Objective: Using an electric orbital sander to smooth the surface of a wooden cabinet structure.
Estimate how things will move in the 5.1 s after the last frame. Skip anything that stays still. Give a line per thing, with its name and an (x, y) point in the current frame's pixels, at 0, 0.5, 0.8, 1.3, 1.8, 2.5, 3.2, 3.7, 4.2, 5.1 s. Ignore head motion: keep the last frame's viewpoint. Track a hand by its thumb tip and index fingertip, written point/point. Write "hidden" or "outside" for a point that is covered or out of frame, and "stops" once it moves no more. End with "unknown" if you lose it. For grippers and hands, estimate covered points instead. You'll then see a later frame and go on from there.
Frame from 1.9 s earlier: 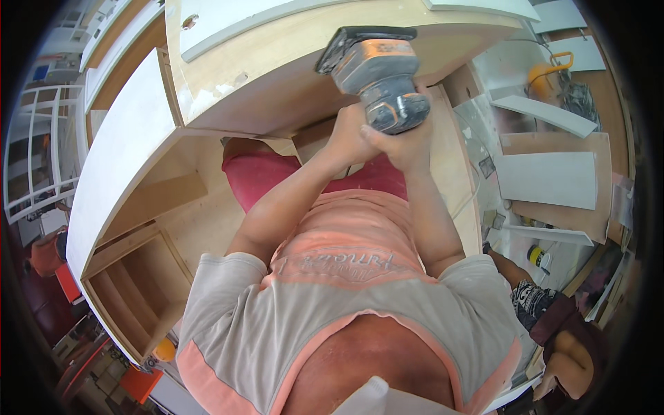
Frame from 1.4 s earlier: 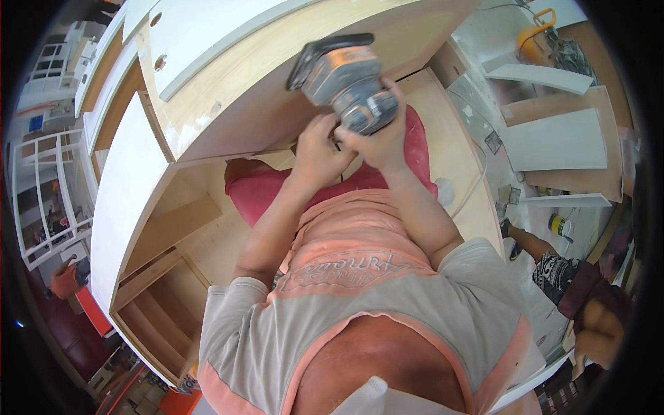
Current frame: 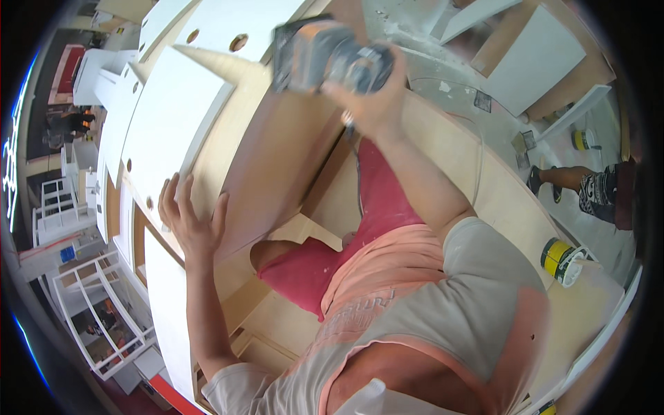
gray and orange electric sander: (330, 58) (354, 29) (352, 31) (306, 86) (358, 12) (340, 60) (321, 72) (323, 53) (295, 106) (322, 53)
left hand: (222, 195)/(190, 176) (216, 204)/(182, 182) (217, 202)/(181, 180) (215, 208)/(181, 184) (206, 204)/(177, 178) (203, 220)/(167, 185) (265, 136)/(228, 87) (401, 68)/(394, 63) (364, 125)/(364, 114) (406, 95)/(408, 65)
right hand: (330, 87)/(380, 46) (351, 49)/(397, 25) (356, 46)/(404, 21) (313, 126)/(356, 73) (369, 23)/(388, 7) (315, 99)/(361, 48) (322, 96)/(353, 57) (353, 87)/(368, 56) (323, 143)/(327, 109) (345, 61)/(369, 31)

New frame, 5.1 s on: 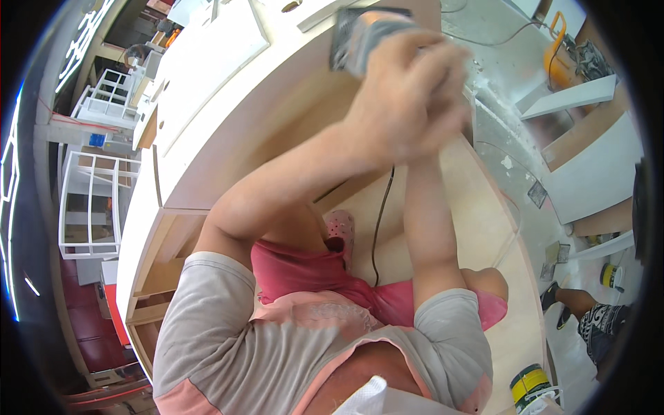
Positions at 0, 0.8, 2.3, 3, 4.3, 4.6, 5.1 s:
gray and orange electric sander: (368, 39) (431, 24) (432, 27) (397, 44) (419, 38) (387, 53) (356, 71)
left hand: (448, 119)/(457, 78) (381, 158)/(383, 140) (356, 228)/(370, 195) (360, 231)/(375, 200) (351, 222)/(369, 189) stops
right hand: (394, 58)/(434, 41) (431, 22)/(486, 25) (423, 42)/(476, 24) (402, 71)/(446, 40) (416, 53)/(476, 47) (388, 78)/(453, 53) (358, 103)/(405, 65)

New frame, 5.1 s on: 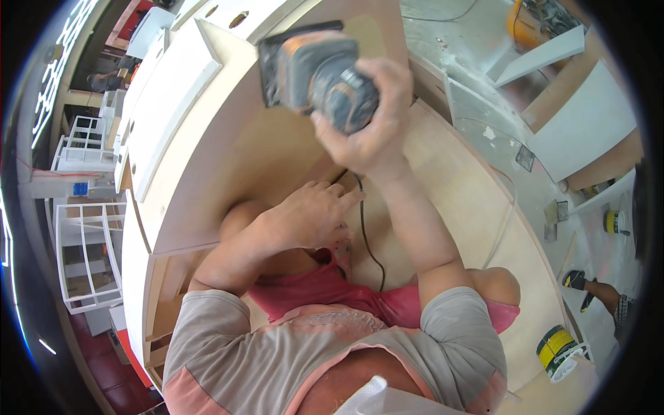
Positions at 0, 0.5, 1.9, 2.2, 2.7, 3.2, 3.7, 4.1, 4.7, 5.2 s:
gray and orange electric sander: (319, 76) (365, 41) (232, 166) (261, 142) (213, 201) (213, 212) (227, 202) (226, 209) (224, 174) (234, 175)
left hand: (348, 232)/(359, 197) (321, 234)/(308, 215) (326, 262)/(317, 242) (308, 249)/(288, 215) (223, 252)/(236, 215) (212, 249)/(223, 223) (228, 234)/(241, 210) (219, 250)/(229, 218) (286, 203)/(255, 189) (290, 212)/(260, 196)
right hand: (327, 109)/(370, 60) (361, 61)/(417, 28) (263, 201)/(234, 210) (279, 178)/(275, 147) (243, 235)/(213, 224) (241, 243)/(225, 207) (253, 232)/(237, 195) (252, 239)/(231, 203) (239, 227)/(257, 152) (245, 229)/(270, 162)

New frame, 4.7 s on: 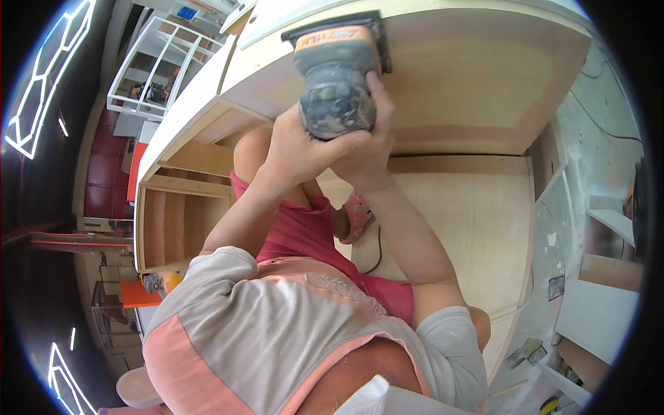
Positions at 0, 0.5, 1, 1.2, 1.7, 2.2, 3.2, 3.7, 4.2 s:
gray and orange electric sander: (336, 75) (343, 82) (360, 82) (326, 102) (426, 63) (434, 58) (367, 77) (417, 75) (386, 88)
left hand: (370, 139)/(352, 107) (364, 148)/(350, 115) (376, 152)/(357, 113) (353, 159)/(341, 130) (430, 144)/(397, 96) (228, 37)/(203, 35) (227, 41)/(210, 43) stops
right hand: (313, 126)/(378, 79) (316, 131)/(382, 96) (327, 129)/(391, 98) (317, 144)/(356, 106) (387, 90)/(457, 79) (398, 90)/(467, 78) (358, 122)/(406, 82) (405, 119)/(462, 87) (382, 133)/(422, 91)

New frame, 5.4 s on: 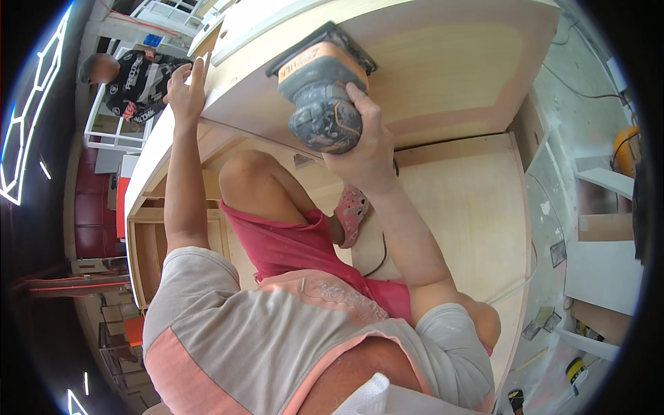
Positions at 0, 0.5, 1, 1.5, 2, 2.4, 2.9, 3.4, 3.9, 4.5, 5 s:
gray and orange electric sander: (323, 86) (329, 98) (413, 62) (349, 95) (362, 91) (356, 81) (385, 58) (408, 72) (412, 58) (399, 72) (414, 66)
left hand: (201, 62)/(190, 66) (199, 62)/(188, 67) (205, 60)/(192, 63) (202, 61)/(191, 65) (196, 66)/(176, 66) (200, 67)/(187, 70) (200, 66)/(189, 68) (220, 61)/(211, 66) outside unknown
right hand: (323, 131)/(358, 85) (332, 146)/(352, 97) (381, 104)/(421, 84) (329, 136)/(382, 101) (341, 133)/(389, 98) (345, 129)/(393, 92) (365, 108)/(421, 78) (383, 122)/(433, 92) (393, 93)/(462, 77) (386, 105)/(443, 91) (395, 96)/(461, 87)

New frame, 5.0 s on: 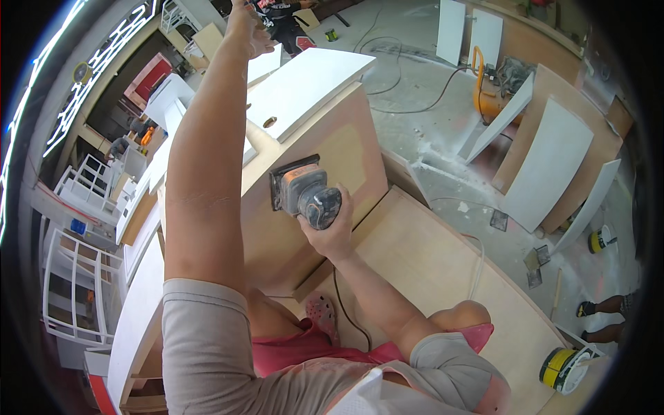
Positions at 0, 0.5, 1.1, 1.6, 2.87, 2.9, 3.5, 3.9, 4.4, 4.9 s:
gray and orange electric sander: (306, 191) (324, 178) (318, 175) (306, 184) (407, 176) (399, 171) (378, 171) (361, 169) (327, 173) (317, 174)
sheet of sandpaper: hidden hidden hidden hidden hidden hidden (219, 34) (212, 42) (185, 59) (196, 70)
right hand: (304, 218)/(339, 186) (318, 204)/(356, 173) (318, 201)/(349, 169) (311, 213)/(338, 184) (395, 194)/(434, 176) (392, 194)/(432, 174) (382, 195)/(413, 167) (366, 192)/(396, 161) (330, 193)/(368, 166) (323, 193)/(355, 162)

